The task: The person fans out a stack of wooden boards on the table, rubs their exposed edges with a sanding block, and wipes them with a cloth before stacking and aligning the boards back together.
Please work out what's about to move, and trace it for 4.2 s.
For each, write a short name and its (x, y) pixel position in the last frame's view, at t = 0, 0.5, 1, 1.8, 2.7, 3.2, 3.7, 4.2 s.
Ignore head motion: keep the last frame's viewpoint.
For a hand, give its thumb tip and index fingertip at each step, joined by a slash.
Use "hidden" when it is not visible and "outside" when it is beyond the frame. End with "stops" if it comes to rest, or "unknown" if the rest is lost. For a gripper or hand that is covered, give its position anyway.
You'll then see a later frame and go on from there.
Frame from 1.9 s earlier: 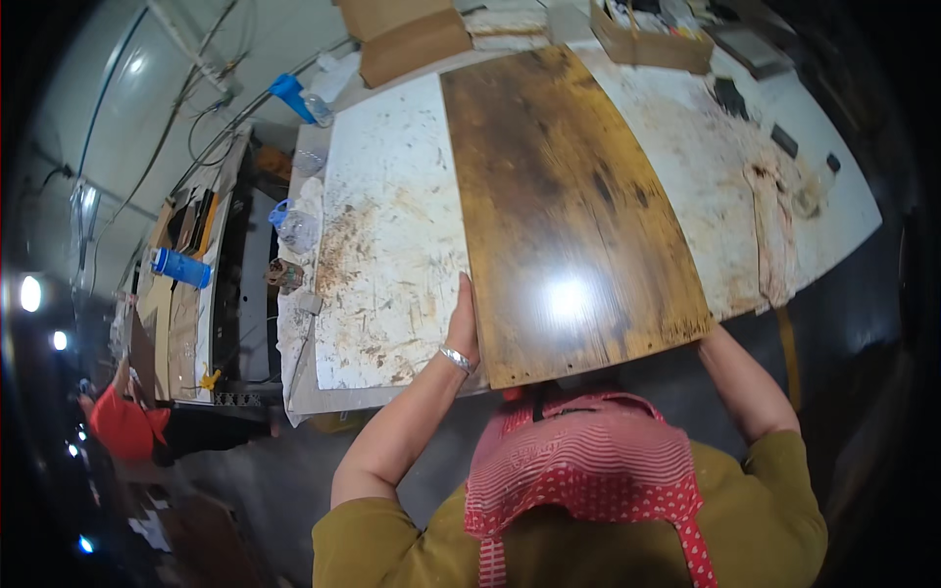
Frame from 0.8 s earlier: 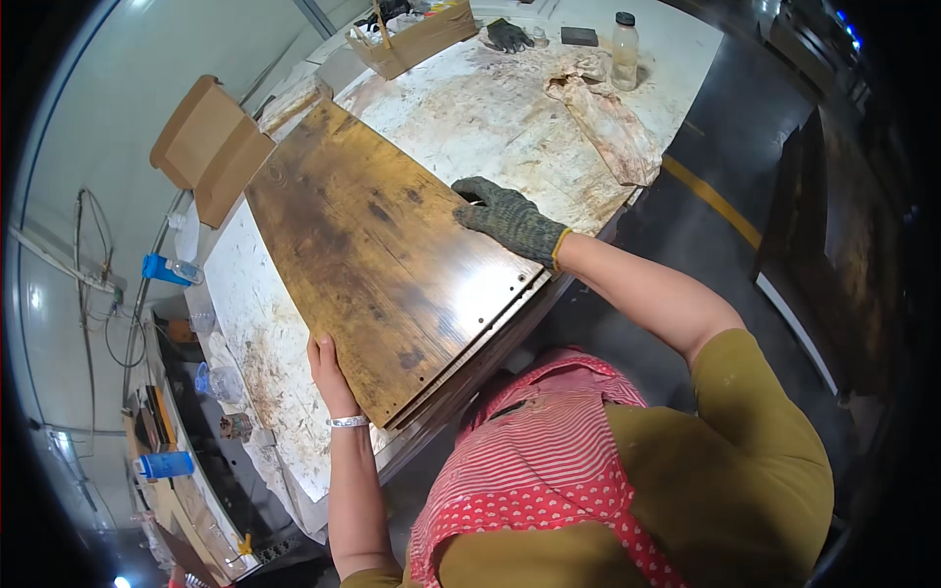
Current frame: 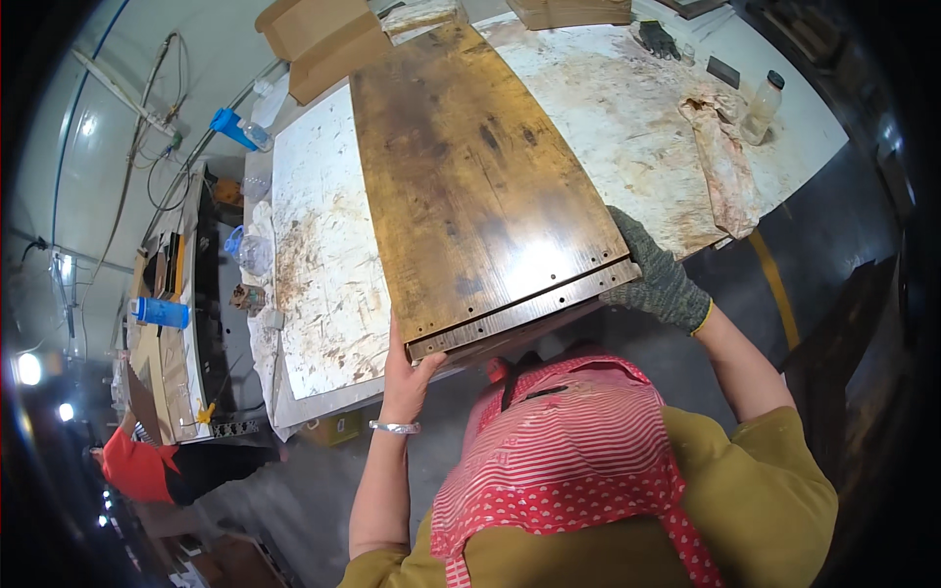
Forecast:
left hand: (442, 355)/(396, 305) (430, 342)/(395, 308) (433, 348)/(403, 320) (440, 352)/(408, 323) (436, 345)/(411, 330) (444, 349)/(422, 327) (451, 353)/(431, 338) (457, 356)/(428, 329)
right hand: (601, 297)/(608, 214) (594, 287)/(605, 217) (590, 292)/(606, 225) (593, 295)/(606, 237) (589, 290)/(605, 246) (593, 298)/(606, 250) stops

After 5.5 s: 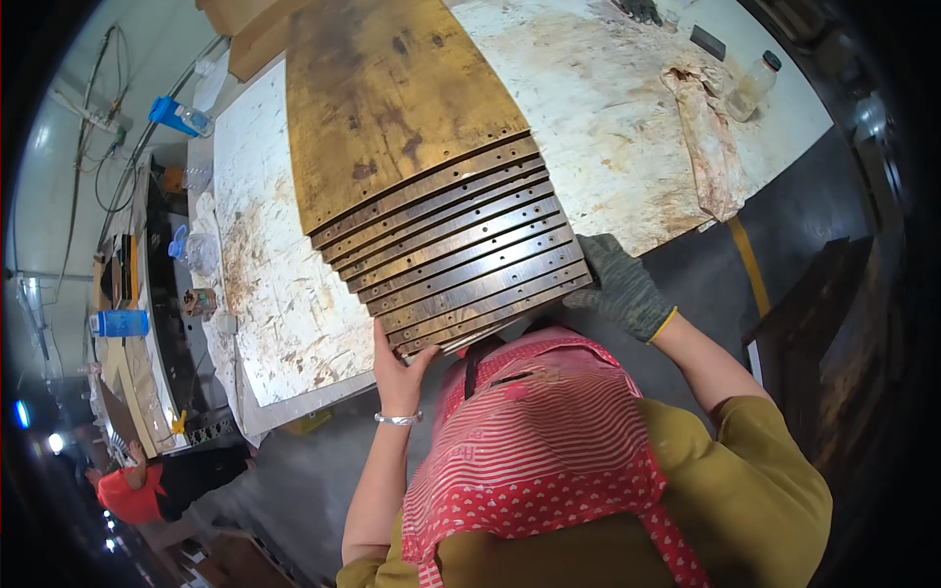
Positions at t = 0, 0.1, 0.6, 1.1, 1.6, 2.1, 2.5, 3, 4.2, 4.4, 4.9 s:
stack of brown wooden boards: (423, 159) (418, 157) (419, 158) (411, 150) stops
left hand: (432, 348)/(379, 318) (427, 349)/(374, 321) (420, 342)/(376, 318) (416, 329)/(375, 311) (311, 242)/(278, 221) (330, 195)/(299, 174) (341, 212)/(301, 181) (337, 183)/(301, 158) (329, 250)/(360, 235) (337, 249)/(371, 235) (416, 324)/(380, 296)
right hand: (569, 294)/(580, 237) (567, 295)/(580, 240) (565, 290)/(576, 248) (563, 278)/(572, 244) (537, 158)/(550, 104) (501, 126)/(508, 97) (507, 167)/(519, 116) (500, 120)/(529, 77) (557, 271)/(568, 207) (559, 270)/(570, 208) (564, 267)/(572, 222)

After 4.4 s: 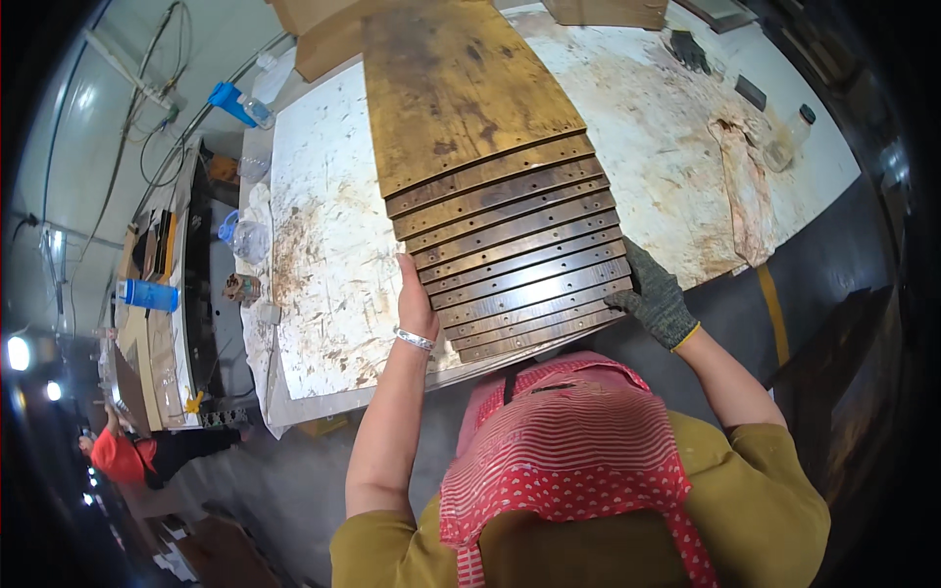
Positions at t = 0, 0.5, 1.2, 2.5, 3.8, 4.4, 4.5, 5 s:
stack of brown wooden boards: (485, 165) (486, 163) (479, 150) (486, 111) stops
gray sanding block: (269, 313) (269, 313) (269, 313) (270, 312) (283, 275) (261, 264) (249, 262) (229, 278)
left hand: (403, 252)/(434, 244) (468, 335)/(435, 304) (407, 274)/(396, 262) (232, 306)/(231, 304) (250, 292)/(248, 289) (226, 279)/(228, 279) (223, 283)/(225, 281) (224, 289)/(227, 290)
right hand: (610, 298)/(624, 241) (614, 295)/(625, 255) (608, 294)/(623, 255) (277, 330)/(277, 298) (284, 286)/(297, 265) (264, 275)/(271, 251) (257, 269)/(255, 246) (244, 281)/(234, 271)

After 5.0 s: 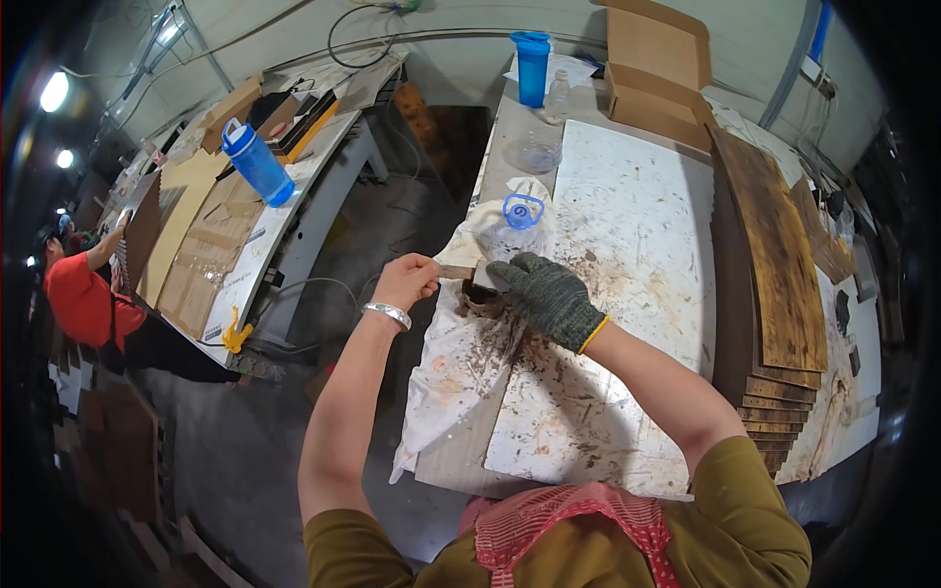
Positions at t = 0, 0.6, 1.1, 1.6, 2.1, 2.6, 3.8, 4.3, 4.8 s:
gray sanding block: (487, 275) (510, 305) (510, 305) (512, 302) (509, 289) (509, 283) (530, 294) (689, 427) (763, 506)
flat wooden putty stick: (454, 272) (474, 296) (478, 298) (479, 300) (463, 294) (463, 288) (477, 288) hidden hidden
left hand: (434, 266)/(436, 270) (452, 306)/(451, 305) (461, 311)/(459, 313) (460, 315)/(458, 314) (438, 307)/(433, 311) (450, 299)/(446, 297) (463, 283)/(459, 279) (580, 312)/(573, 310) (751, 278)/(759, 265)
right hand: (512, 296)/(499, 271) (535, 301)/(505, 307) (536, 303)/(507, 309) (536, 299)/(507, 306) (519, 285)/(512, 288) (525, 285)/(514, 287) (537, 319)/(538, 291) (685, 441)/(667, 434) (751, 512)/(764, 505)

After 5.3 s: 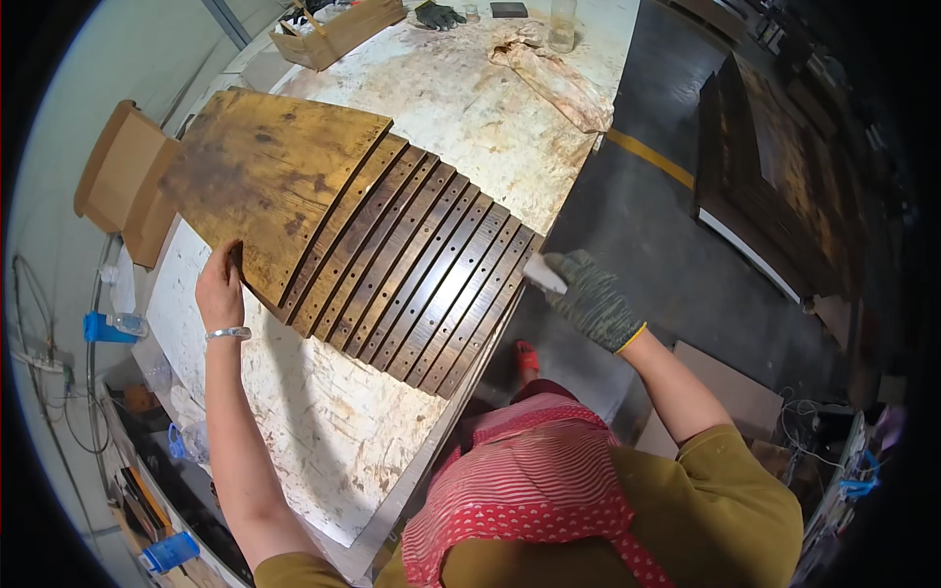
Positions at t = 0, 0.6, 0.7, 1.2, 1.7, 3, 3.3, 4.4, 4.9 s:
gray sanding block: (544, 273) (455, 413) (461, 416) (553, 232) (531, 270) (518, 258) (418, 424) (422, 380) (515, 197)
left hand: (229, 260)/(233, 242) (238, 251)/(240, 230) (240, 248)/(243, 229) (235, 258)/(237, 237) (237, 258)/(238, 238) (243, 254)/(242, 237) (246, 247)/(247, 231) (244, 255)/(245, 235) (238, 257)/(241, 238)
right hand: (553, 290)/(553, 258) (471, 435)/(456, 402) (477, 436)/(466, 404) (555, 248)/(565, 219) (536, 290)/(540, 255) (525, 274)/(529, 243) (439, 434)/(415, 409) (444, 403)/(425, 370) (523, 218)/(527, 185)

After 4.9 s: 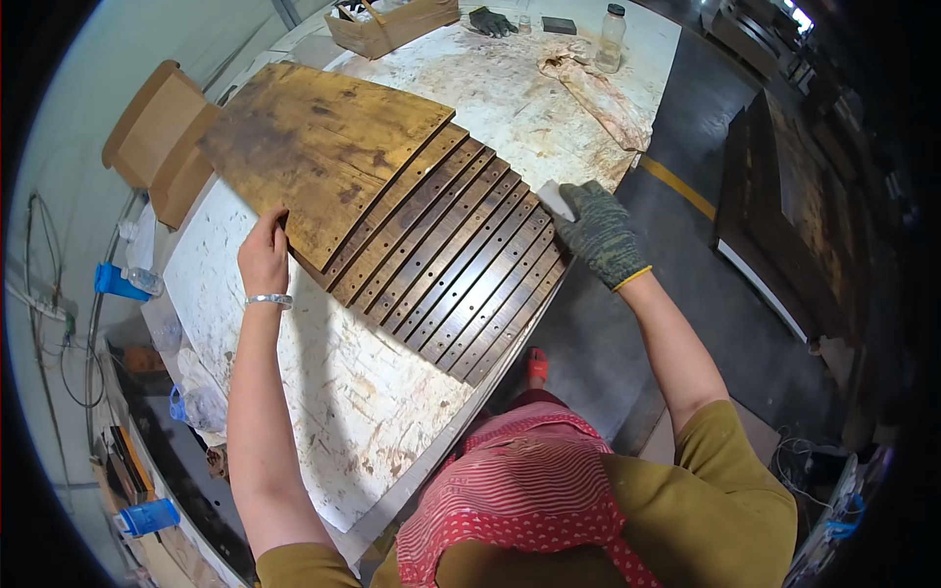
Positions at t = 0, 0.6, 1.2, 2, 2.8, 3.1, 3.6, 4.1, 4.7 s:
gray sanding block: (556, 201) (514, 254) (426, 382) (540, 198) (537, 213) (505, 214) (478, 257) (395, 364) (489, 216)
right hand: (562, 221)/(568, 192) (529, 266)/(528, 229) (444, 395)/(430, 365) (543, 219)/(550, 186) (541, 227)/(550, 202) (509, 237)/(511, 201) (494, 272)/(491, 235) (407, 378)/(403, 358) (499, 235)/(499, 201)

